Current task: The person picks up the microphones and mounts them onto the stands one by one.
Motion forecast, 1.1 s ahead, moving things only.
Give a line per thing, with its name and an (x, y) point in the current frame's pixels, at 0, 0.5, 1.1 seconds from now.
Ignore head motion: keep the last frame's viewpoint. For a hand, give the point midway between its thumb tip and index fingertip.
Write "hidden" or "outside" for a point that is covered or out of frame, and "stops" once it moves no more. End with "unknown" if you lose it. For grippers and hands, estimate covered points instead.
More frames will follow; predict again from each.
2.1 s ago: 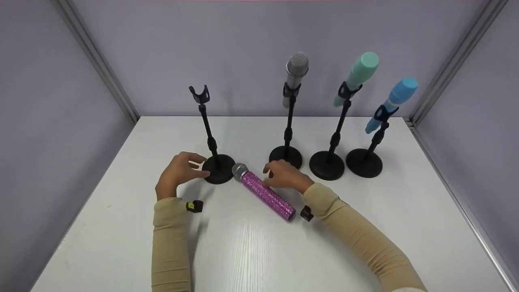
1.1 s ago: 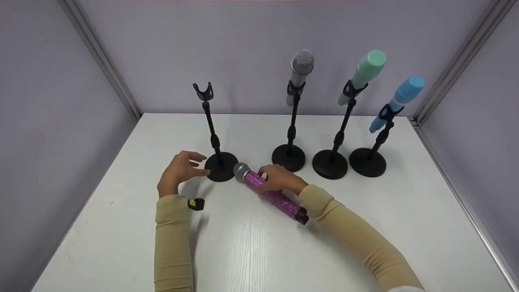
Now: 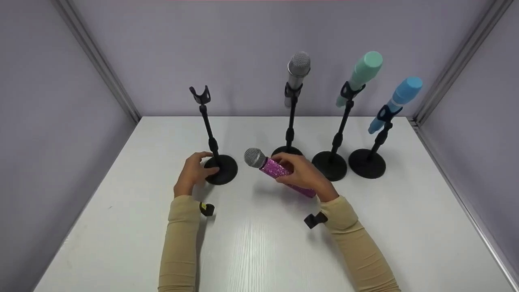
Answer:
pink glitter microphone: (279, 172) (280, 164) (280, 160)
right hand: (272, 170) (273, 164) (277, 159)

